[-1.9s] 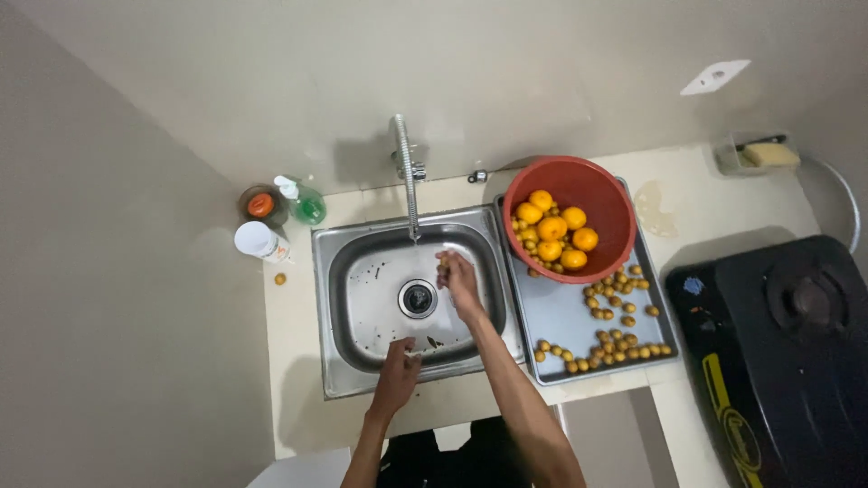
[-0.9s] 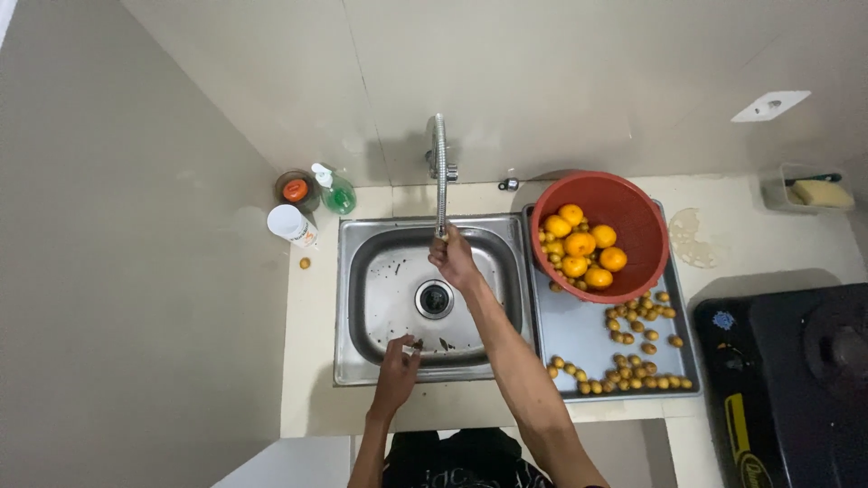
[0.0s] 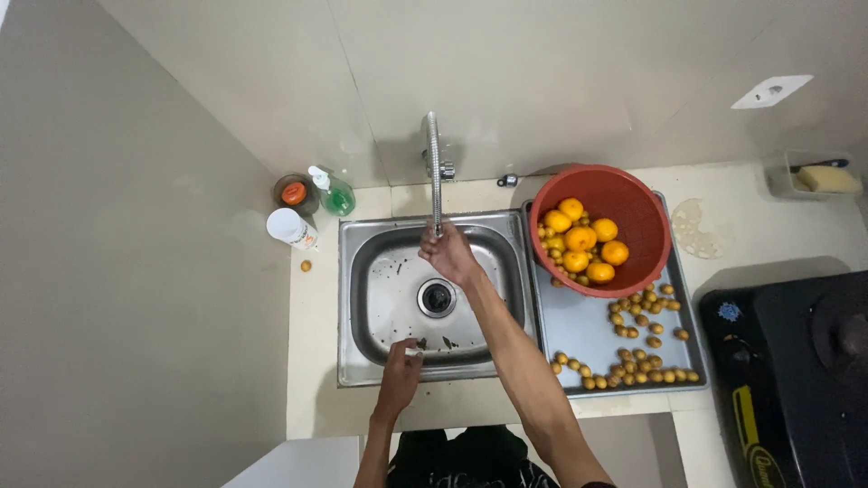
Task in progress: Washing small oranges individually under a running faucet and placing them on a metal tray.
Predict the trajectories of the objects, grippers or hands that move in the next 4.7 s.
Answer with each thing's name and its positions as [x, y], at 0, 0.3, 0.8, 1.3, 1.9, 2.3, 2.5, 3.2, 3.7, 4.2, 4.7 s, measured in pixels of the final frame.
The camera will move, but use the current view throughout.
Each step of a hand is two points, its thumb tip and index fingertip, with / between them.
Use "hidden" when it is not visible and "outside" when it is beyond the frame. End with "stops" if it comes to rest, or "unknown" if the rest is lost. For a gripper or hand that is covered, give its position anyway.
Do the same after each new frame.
left hand: [418, 354]/[420, 343] [415, 356]/[417, 342] [416, 354]/[416, 341] [425, 254]/[423, 235] [427, 223]/[437, 251] [431, 221]/[436, 226] [442, 226]/[439, 223] [440, 222]/[446, 213] [436, 224]/[432, 233] [440, 229]/[453, 216] [435, 230]/[441, 239]
right hand: [437, 217]/[430, 224] [438, 226]/[441, 236] [435, 225]/[432, 228] [453, 225]/[442, 242] [483, 240]/[461, 239] [490, 262]/[466, 266] [487, 285]/[468, 289] [480, 366]/[482, 354] [473, 367]/[481, 351] [477, 364]/[482, 349] [443, 245]/[437, 230]

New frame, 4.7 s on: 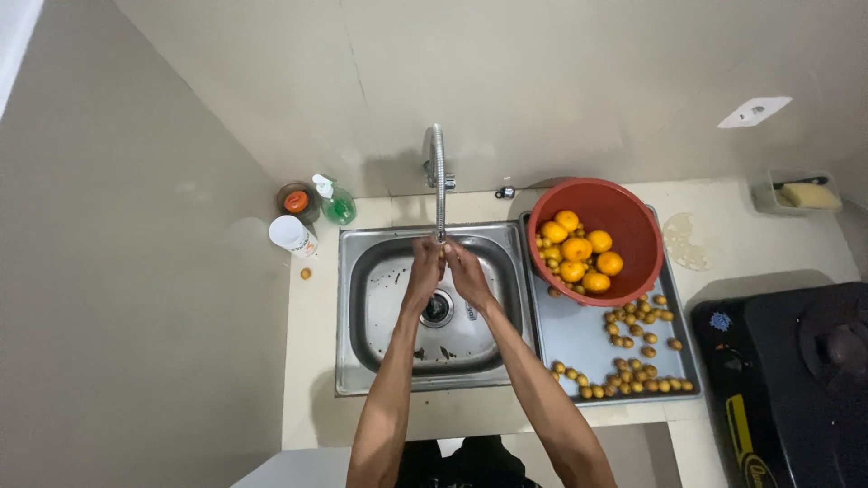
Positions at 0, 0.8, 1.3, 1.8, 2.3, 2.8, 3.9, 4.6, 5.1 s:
small yellow-orange fruit: [442, 248] [442, 245] [432, 236] [442, 244] [540, 233] hidden hidden hidden hidden
small yellow-orange fruit: [571, 374] [571, 374] [571, 374] [571, 374] [571, 374] [571, 374] [526, 300] [435, 249] [437, 245]
left hand: [437, 239]/[443, 248] [432, 357]/[430, 341] [434, 354]/[428, 340] [434, 356]/[427, 342] [435, 357]/[427, 341] [435, 358]/[433, 350] [429, 363]/[430, 351] [397, 345]/[402, 336] [396, 347]/[406, 338]
right hand: [445, 254]/[440, 239] [448, 225]/[447, 240] [440, 228]/[426, 220] [450, 227]/[444, 240] [536, 233]/[537, 223] [608, 319]/[609, 317] [531, 299]/[520, 291] [437, 238]/[438, 243] [433, 237]/[429, 233]

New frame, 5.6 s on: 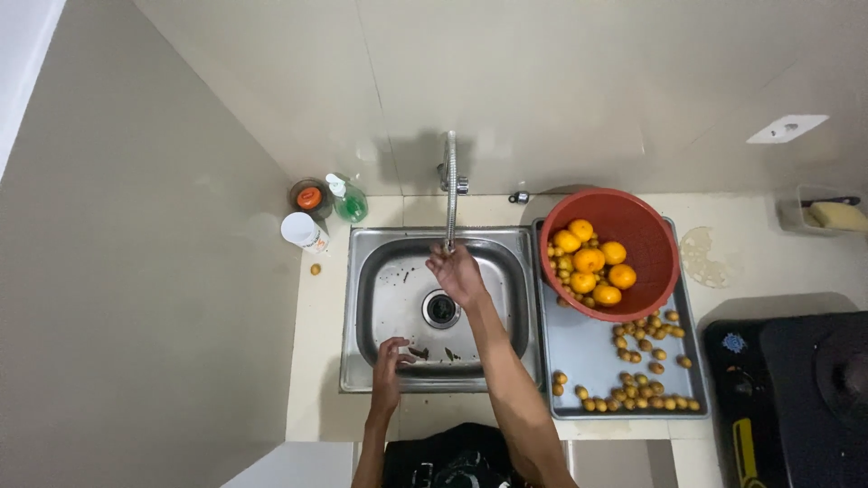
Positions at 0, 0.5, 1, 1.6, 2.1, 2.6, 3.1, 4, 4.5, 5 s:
small yellow-orange fruit: [443, 253] [451, 249] [439, 252] [445, 254] [444, 246] [450, 247] [445, 248] [451, 246] [466, 258] [492, 252]
left hand: [393, 347]/[405, 340] [397, 344]/[410, 338] [420, 283]/[420, 264] [442, 245]/[454, 257] [439, 232]/[448, 244] [445, 236]/[444, 243] [440, 232]/[446, 247] [458, 245]/[455, 238] [468, 255]/[470, 239] [456, 290]/[444, 273]
right hand: [446, 242]/[448, 246] [455, 235]/[455, 251] [439, 256]/[441, 251] [458, 264]/[461, 257] [473, 267]/[465, 263] [477, 264]/[464, 263] [477, 263]/[462, 264] [478, 262]/[462, 263] [473, 257]/[459, 253] [489, 256]/[496, 243]

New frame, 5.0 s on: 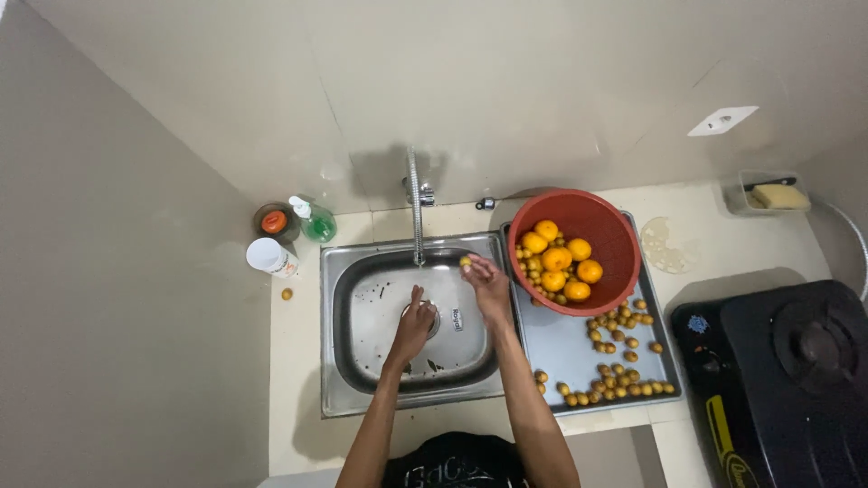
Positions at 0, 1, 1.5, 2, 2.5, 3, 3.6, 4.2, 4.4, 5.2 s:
small yellow-orange fruit: hidden [601, 337] [573, 321] [423, 265] [418, 265] [413, 260] [415, 259] [423, 261] stops
left hand: [433, 302]/[420, 286] [479, 344]/[478, 332] [463, 334]/[463, 323] [412, 327]/[408, 316] [415, 332]/[409, 319] stops
right hand: [463, 266]/[469, 252] [596, 338]/[597, 335] [568, 323]/[570, 315] [429, 253]/[424, 270] [421, 256]/[419, 263] [411, 256]/[413, 257] [413, 252]/[415, 255] [422, 250]/[424, 262] [415, 254]/[417, 261] [420, 247]/[428, 265]

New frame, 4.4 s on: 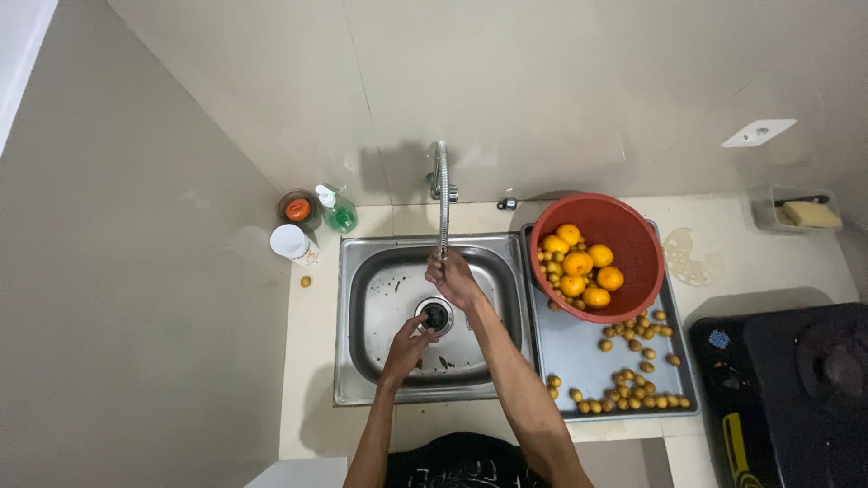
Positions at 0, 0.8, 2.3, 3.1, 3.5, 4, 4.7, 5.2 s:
left hand: [433, 330]/[426, 316] [432, 330]/[426, 317] [432, 332]/[425, 318] [432, 334]/[425, 318] [433, 334]/[424, 318] [437, 332]/[425, 312] [436, 246]/[442, 238] [447, 251]/[457, 251]
right hand: [436, 250]/[438, 258] [442, 244]/[448, 262] [431, 247]/[428, 251] [435, 244]/[436, 255] [436, 247]/[441, 259] [436, 250]/[435, 257] [449, 257]/[446, 240] [457, 254]/[464, 241]

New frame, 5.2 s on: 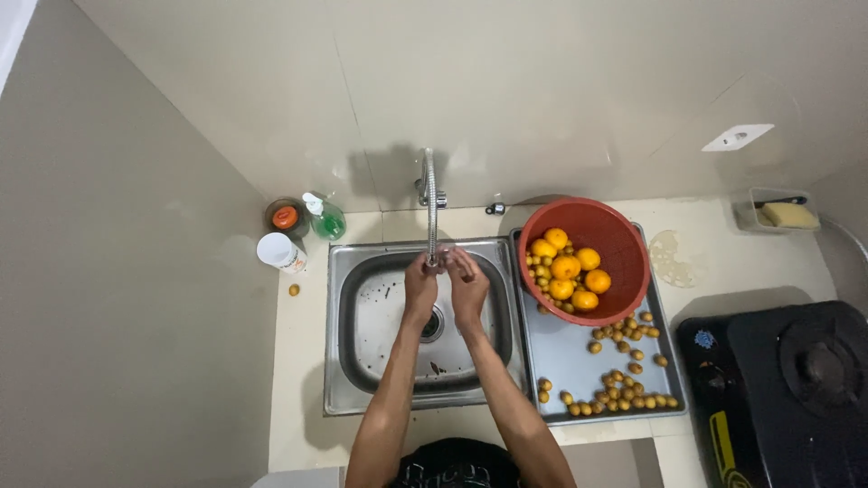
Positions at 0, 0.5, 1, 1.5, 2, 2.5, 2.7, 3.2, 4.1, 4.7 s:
small yellow-orange fruit: [430, 263] [428, 264] [443, 290] [554, 281] hidden hidden hidden hidden hidden hidden
small yellow-orange fruit: [594, 347] [594, 347] [594, 347] [594, 347] [594, 347] [567, 337] [517, 323] [430, 264] [441, 255] [437, 262]
left hand: [438, 258]/[448, 258] [421, 252]/[437, 272] [432, 280]/[431, 285] [476, 330]/[476, 338] [530, 363]/[523, 362] [509, 356]/[511, 351] [486, 325]/[490, 319] [428, 262]/[432, 258] [439, 253]/[448, 243] [447, 262]/[445, 256]
right hand: [447, 260]/[455, 247] [459, 261]/[454, 252] [437, 291]/[433, 279] [552, 279]/[558, 267] [602, 352]/[608, 342] [567, 343]/[573, 331] [514, 330]/[524, 317] [464, 292]/[467, 284] [479, 299]/[476, 291] [473, 307]/[469, 298]

